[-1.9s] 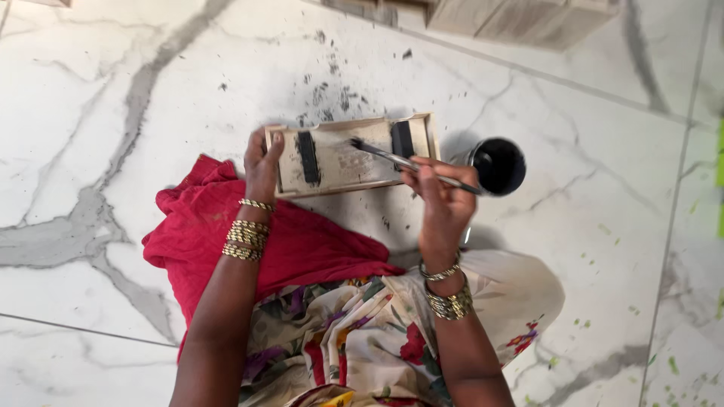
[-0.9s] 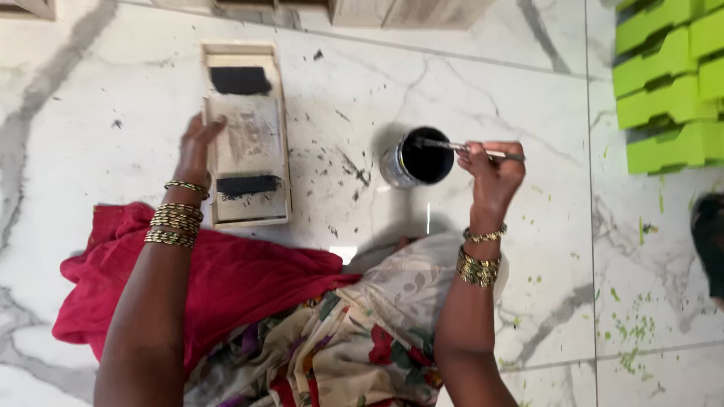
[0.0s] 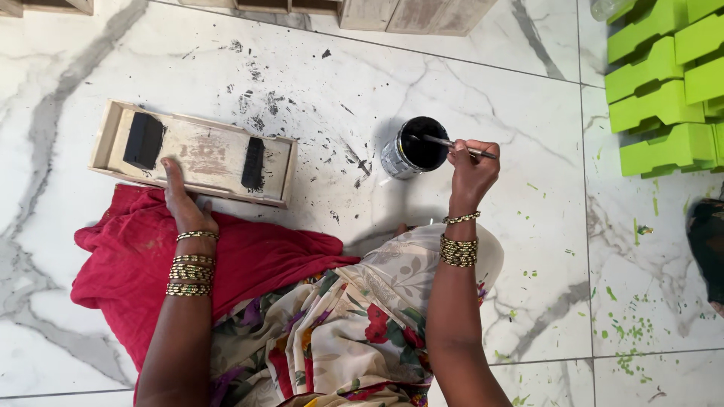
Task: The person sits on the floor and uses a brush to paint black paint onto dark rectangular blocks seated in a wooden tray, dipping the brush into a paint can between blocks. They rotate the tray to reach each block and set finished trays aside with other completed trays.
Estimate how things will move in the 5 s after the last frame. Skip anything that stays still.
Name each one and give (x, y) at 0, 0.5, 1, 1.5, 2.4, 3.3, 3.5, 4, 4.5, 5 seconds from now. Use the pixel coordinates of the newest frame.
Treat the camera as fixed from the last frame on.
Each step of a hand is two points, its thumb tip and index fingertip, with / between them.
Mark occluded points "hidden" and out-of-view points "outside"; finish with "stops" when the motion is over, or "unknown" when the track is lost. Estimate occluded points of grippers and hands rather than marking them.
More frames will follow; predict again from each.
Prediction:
thin paintbrush: (455, 145) (473, 151) (371, 159) (322, 143) (264, 167) (258, 184) (250, 197) (238, 213) (240, 218) (235, 214)
wooden tray with two black blocks: (195, 154) (207, 155) (215, 154) (233, 156) (280, 151) (280, 156) (277, 158) stops
left hand: (167, 163)/(176, 172) (177, 156)/(182, 166) (185, 160)/(191, 174) (195, 188)/(201, 174) (181, 144)/(193, 138) (174, 150)/(190, 141) (169, 149)/(186, 140) stops
right hand: (461, 141)/(469, 146) (475, 150)/(489, 150) (384, 164)/(396, 162) (345, 147)/(353, 142) (259, 165)/(263, 166) (258, 192)/(263, 193) (253, 201)/(257, 202) (255, 237)/(250, 233) (253, 241)/(255, 242) (256, 241)/(255, 238)

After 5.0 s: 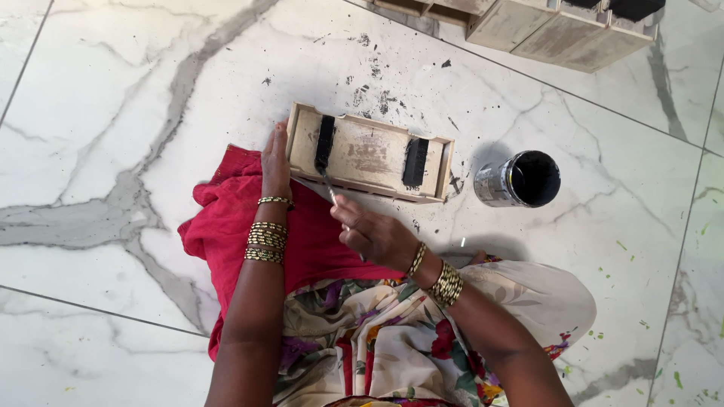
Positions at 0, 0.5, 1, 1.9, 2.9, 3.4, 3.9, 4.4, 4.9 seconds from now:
thin paintbrush: (336, 203) (363, 197) (378, 184) (385, 167) (370, 160) (382, 157) (359, 125) (373, 135) (374, 175)
wooden tray with two black blocks: (369, 153) (368, 153) (356, 158) (351, 161) (352, 158) (357, 157) (369, 154) (374, 151) (377, 147)
left hand: (278, 125)/(292, 117) (276, 126)/(284, 118) (264, 133)/(269, 127) (258, 135)/(267, 128) (261, 132)/(269, 126) (267, 130)/(276, 124) (279, 124)/(291, 114) (288, 119)/(299, 113) (290, 116)/(302, 109)
right hand: (348, 233)/(350, 231) (369, 213)/(372, 214) (392, 185)/(401, 183) (386, 172)/(393, 172) (378, 157)/(385, 159) (386, 153)/(392, 156) (362, 130)/(367, 132) (370, 133)/(370, 138) (372, 177)/(377, 179)

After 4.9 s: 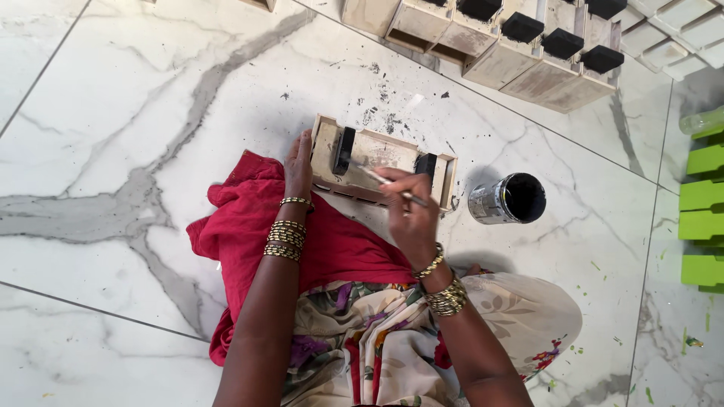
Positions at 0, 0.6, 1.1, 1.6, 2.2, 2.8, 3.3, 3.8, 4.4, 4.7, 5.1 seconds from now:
thin paintbrush: (388, 183) (387, 195) (451, 182) (416, 173) (428, 155) (417, 143) (430, 155) (437, 146) (451, 184) (442, 189) (441, 192)
left hand: (305, 129)/(314, 125) (319, 129)/(316, 118) (339, 144)/(342, 136) (353, 153)/(355, 139) (350, 156)/(358, 139) (344, 156)/(357, 139) (344, 159)/(358, 142) (341, 157)/(357, 142) stops
right hand: (386, 185)/(391, 187) (385, 201)/(391, 203) (451, 188)/(469, 189) (422, 182)/(425, 178) (430, 160)/(431, 155) (418, 149)/(422, 142) (437, 158)/(437, 152) (439, 149)/(440, 144) (445, 185)/(447, 180) (443, 190)/(440, 185) (438, 191)/(433, 188)

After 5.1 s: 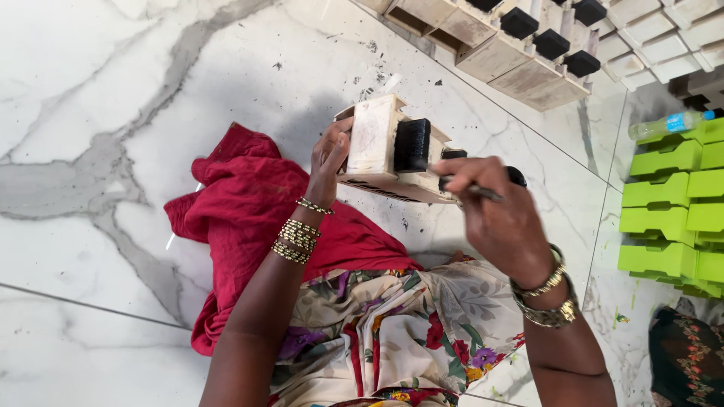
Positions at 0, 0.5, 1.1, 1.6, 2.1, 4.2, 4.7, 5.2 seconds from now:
thin paintbrush: (462, 183) (508, 170) (479, 181) (475, 183) (453, 178) (444, 192) (459, 180) (484, 190)
wooden tray with two black blocks: (398, 151) (390, 151) (353, 153) (241, 85) (87, 45) outside stops
wooden tray with two black blocks: hidden hidden outside outside outside outside (351, 57) (368, 106)
left hand: (341, 135)/(357, 122) (315, 121)/(334, 116) (294, 124)/(292, 129) (169, 106)/(173, 99) (24, 132)/(31, 107) outside (293, 125)/(286, 114) (301, 111)/(274, 107)
right hand: (456, 182)/(456, 179) (506, 176)/(526, 173) (488, 186)/(502, 187) (482, 188)/(495, 190) (462, 181)/(474, 182) (456, 197)/(463, 195) (471, 187)/(481, 187) (495, 196)/(508, 197)

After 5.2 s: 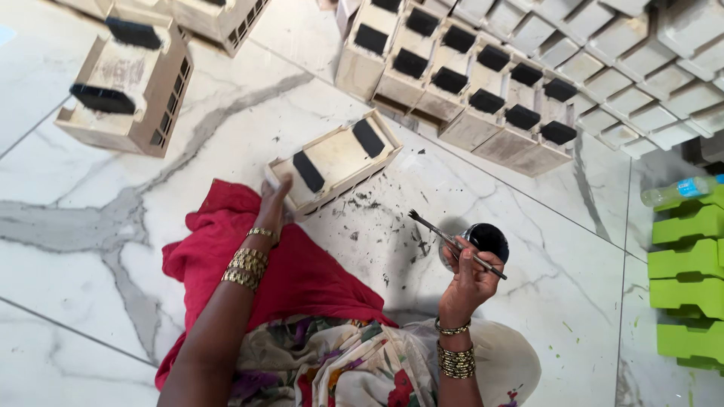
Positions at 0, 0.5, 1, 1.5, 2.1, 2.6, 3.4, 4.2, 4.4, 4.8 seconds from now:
thin paintbrush: (457, 244) (396, 202) (385, 209) (379, 227) (402, 213) (386, 224) (380, 231) (381, 239) (390, 233) (382, 213)
wooden tray with two black blocks: (333, 164) (358, 191) (368, 200) (378, 218) (376, 220) (367, 222) (367, 221) (370, 220) (370, 221) (375, 219)
left hand: (290, 173)/(274, 172) (316, 193)/(306, 178) (325, 200)/(313, 180) (331, 199)/(323, 189) (316, 198)/(312, 194) (296, 197)/(300, 196) (292, 196)/(299, 197) (296, 195)/(303, 194) (297, 199)/(301, 189) (301, 185)/(317, 192)
right hand: (468, 250)/(481, 251) (406, 205)/(418, 201) (383, 209)/(388, 208) (384, 221)/(387, 221) (402, 218)/(411, 221) (392, 229)/(399, 232) (385, 236)/(390, 238) (386, 234)/(392, 236) (392, 240)/(398, 241) (375, 212)/(377, 213)

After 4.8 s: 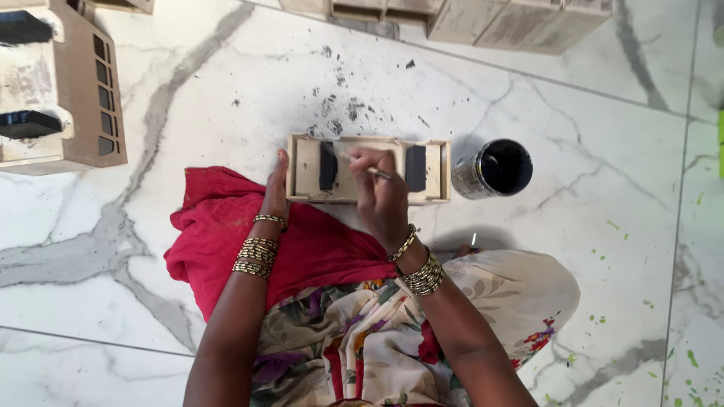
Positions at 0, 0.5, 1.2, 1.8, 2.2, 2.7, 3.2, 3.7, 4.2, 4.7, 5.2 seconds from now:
thin paintbrush: (368, 167) (396, 189) (305, 228) (306, 224) (308, 220) (312, 231) (307, 219) (465, 157) (455, 194) (464, 182) (450, 165)
wooden tray with two black blocks: (368, 170) (373, 156) (379, 165) (378, 168) (377, 170) (375, 168) (379, 165) (355, 158) (338, 165) (329, 167) (313, 166)
left hand: (280, 149)/(303, 148) (290, 138)/(300, 138) (293, 148)/(316, 136) (279, 150)/(313, 138) (272, 152)/(315, 139) (268, 152)/(312, 138) (272, 149)/(311, 140) (261, 134)/(287, 138) (243, 141)/(267, 151) (252, 147)/(264, 148) (235, 145)/(247, 148)
right hand: (359, 169)/(362, 168) (396, 192)/(406, 194) (314, 229)/(297, 224) (303, 247)/(293, 242) (308, 244)/(296, 234) (312, 266)/(300, 259) (312, 241)/(299, 236) (469, 159)/(480, 154) (448, 188)/(455, 187) (450, 176)/(459, 178) (451, 167)/(458, 167)

